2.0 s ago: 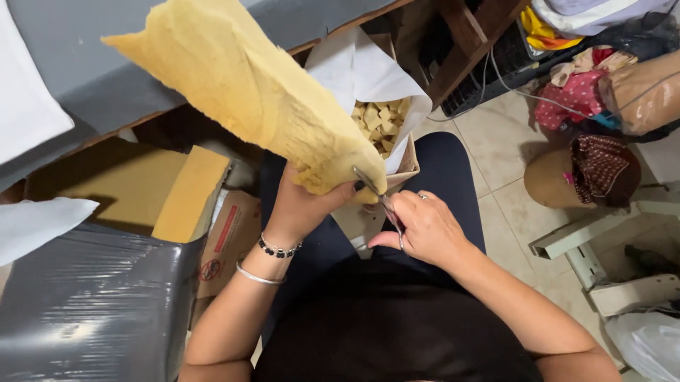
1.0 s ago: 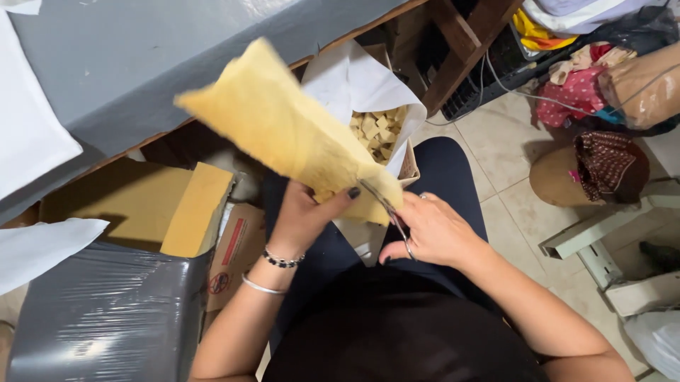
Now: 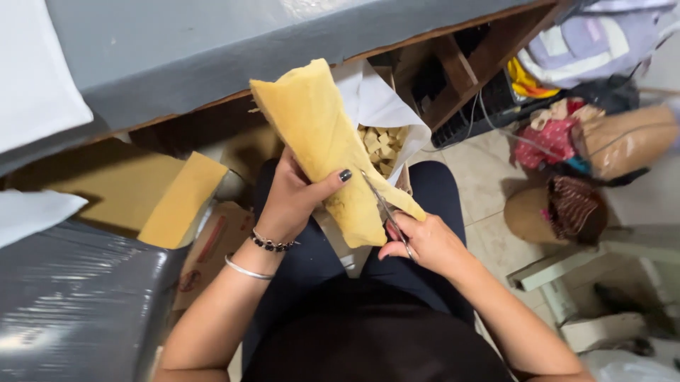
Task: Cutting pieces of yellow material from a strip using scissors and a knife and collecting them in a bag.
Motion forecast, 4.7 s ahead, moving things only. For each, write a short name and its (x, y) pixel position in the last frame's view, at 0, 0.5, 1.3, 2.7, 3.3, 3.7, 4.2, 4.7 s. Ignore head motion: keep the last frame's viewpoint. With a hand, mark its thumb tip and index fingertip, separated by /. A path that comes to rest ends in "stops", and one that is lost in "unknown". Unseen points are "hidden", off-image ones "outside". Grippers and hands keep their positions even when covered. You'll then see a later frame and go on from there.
metal scissors: (387, 212) (384, 211) (380, 209) (374, 189) (368, 190) (367, 189) (360, 182) (358, 179)
large yellow foam sheet: (327, 149) (332, 165) (333, 173) (335, 191) (342, 208) (337, 212) (331, 210) (325, 205)
left hand: (352, 175)/(326, 136) (355, 191)/(338, 149) (343, 188)/(324, 146) (330, 170)/(316, 129) (339, 184)/(333, 148) (346, 178)/(356, 147) (342, 177)/(357, 138) (347, 169)/(353, 144)
right hand: (377, 259)/(397, 237) (369, 255)/(393, 236) (355, 256)/(382, 211) (365, 237)/(387, 210) (361, 236)/(384, 204) (360, 244)/(372, 207) (355, 228)/(375, 208) (351, 232)/(367, 208)

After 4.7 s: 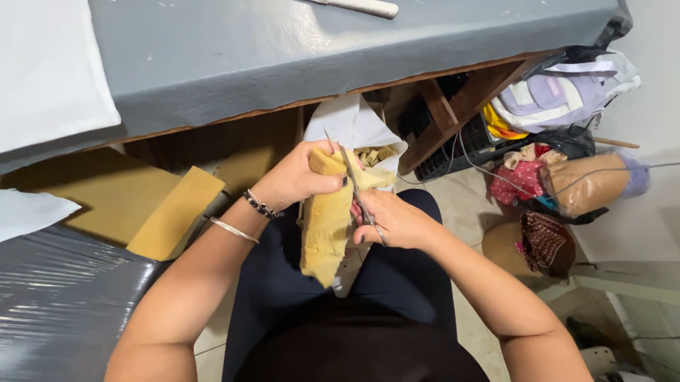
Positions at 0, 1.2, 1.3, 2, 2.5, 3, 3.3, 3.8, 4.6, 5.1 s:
metal scissors: (356, 193) (359, 185) (362, 184) (484, 119) (515, 135) (491, 137) (465, 121) (391, 227) (373, 216) (366, 215)
large yellow foam sheet: (326, 214) (320, 205) (316, 195) (308, 99) hidden hidden hidden hidden hidden hidden
narrow yellow foam strip: hidden (367, 168) (365, 162) (421, 123) (461, 121) (434, 137) (413, 138) (345, 125) (346, 142) (343, 158)
left hand: (348, 182)/(355, 160) (338, 174)/(338, 148) (332, 169)/(337, 140) (298, 71)/(301, 6) unknown
right hand: (349, 241)/(362, 221) (353, 237)/(368, 229) (356, 242)/(370, 235) (425, 141)/(428, 140) (493, 120)/(490, 138) (461, 130)/(458, 147) (425, 136)/(425, 138) (377, 263)/(375, 223) (356, 258)/(373, 246) (352, 267)/(370, 241)

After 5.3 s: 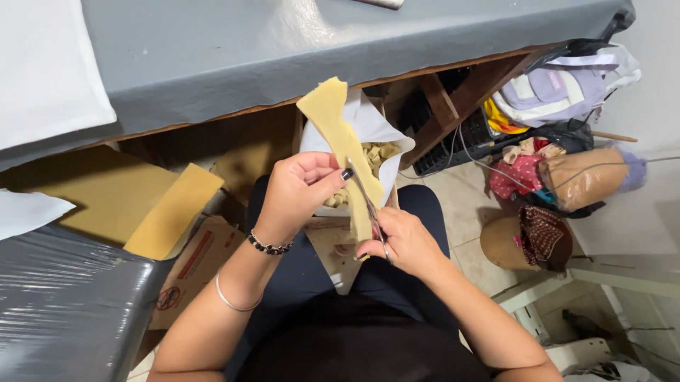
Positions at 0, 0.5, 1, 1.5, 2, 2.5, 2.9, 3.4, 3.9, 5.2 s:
metal scissors: (369, 207) (367, 205) (367, 201) (368, 200) (365, 195) (366, 193) (372, 184) (428, 180) (390, 186) (381, 176)
narrow yellow foam strip: (347, 152) (345, 157) (349, 162) (350, 163) (360, 176) (360, 173) (358, 170) (308, 116) (354, 199) (333, 187)
left hand: (348, 174)/(346, 166) (340, 154)/(332, 146) (344, 161)/(339, 159) (334, 142)/(327, 130) (346, 165)/(347, 157) (363, 172)/(364, 142) (356, 154)/(365, 142) (313, 103)/(308, 96) (342, 200)/(347, 191) (320, 187)/(320, 183)
right hand: (356, 253)/(380, 238) (357, 249)/(381, 238) (354, 249)/(376, 228) (358, 243)/(379, 232) (355, 250)/(369, 228) (353, 241)/(369, 230) (364, 228)/(371, 232) (441, 221)/(412, 225) (376, 218)/(378, 184) (385, 199)/(396, 200)

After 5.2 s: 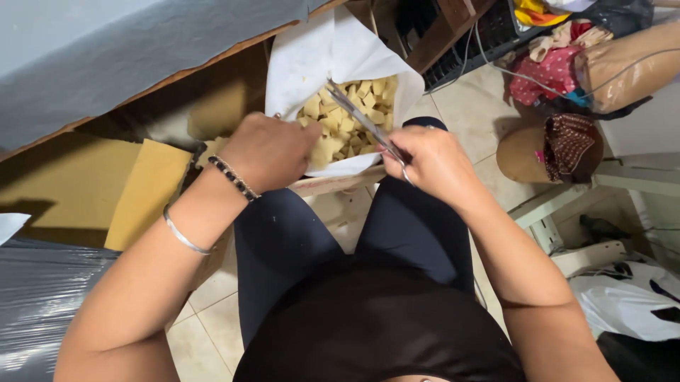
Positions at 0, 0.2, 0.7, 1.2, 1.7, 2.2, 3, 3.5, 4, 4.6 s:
metal scissors: (374, 131) (388, 160) (389, 184) (374, 171) (377, 196) (385, 169) (384, 171) (386, 167) (383, 174) (383, 167)
narrow yellow foam strip: (317, 149) (302, 128) (352, 128) (336, 130) (339, 119) (332, 136) (325, 136) (343, 137) (327, 118) (324, 131)
left hand: (300, 153)/(300, 145) (285, 132)/(284, 127) (329, 131)/(327, 132) (323, 143)/(321, 128) (330, 131)/(325, 121) (328, 160)/(333, 118) (309, 152)/(320, 131) (344, 150)/(360, 126) (329, 132)/(335, 101) (349, 132)/(350, 107)
right hand: (381, 160)/(395, 159) (390, 178)/(405, 177) (376, 237)/(385, 215) (363, 207)/(382, 216) (372, 238)/(376, 231) (373, 198)/(381, 216) (374, 195)/(388, 218) (376, 200)/(377, 209) (375, 206)/(373, 214) (372, 189)/(377, 211)

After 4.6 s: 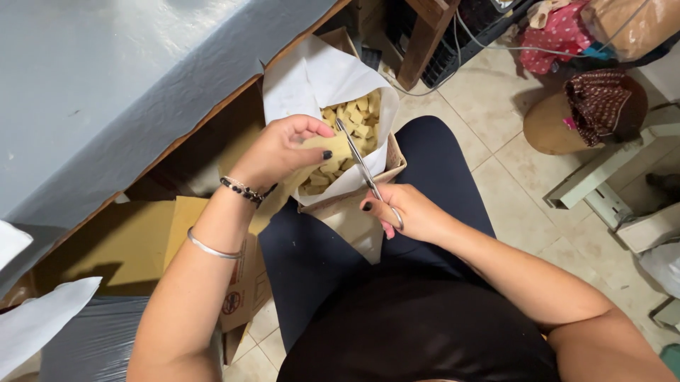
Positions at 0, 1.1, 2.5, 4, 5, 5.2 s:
narrow yellow foam strip: (308, 157) (315, 170) (321, 156) (333, 149) (324, 156) (327, 155)
left hand: (330, 152)/(328, 130) (349, 149)/(337, 133) (319, 165)/(318, 146) (337, 159)/(333, 138) (331, 165)/(325, 138) (324, 160)/(330, 146)

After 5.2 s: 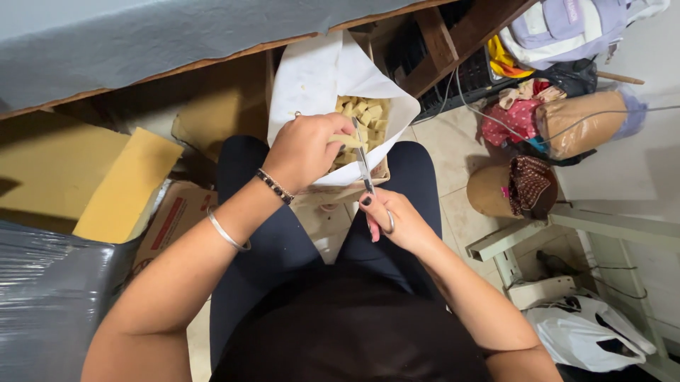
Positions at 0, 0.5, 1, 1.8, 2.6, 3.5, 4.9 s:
metal scissors: (365, 173) (373, 182) (375, 172) (383, 170) (380, 175) (380, 173) (401, 159)
left hand: (338, 145)/(347, 134) (343, 141)/(349, 115) (316, 159)/(321, 139) (328, 159)/(331, 140) (331, 150)/(330, 134) (345, 147)/(348, 132) (349, 102)/(346, 89)
right hand: (360, 192)/(369, 225) (377, 196)/(368, 222) (369, 193)/(376, 221) (377, 190)/(393, 216) (383, 193)/(379, 216) (372, 196)/(383, 220) (382, 186)/(386, 179)

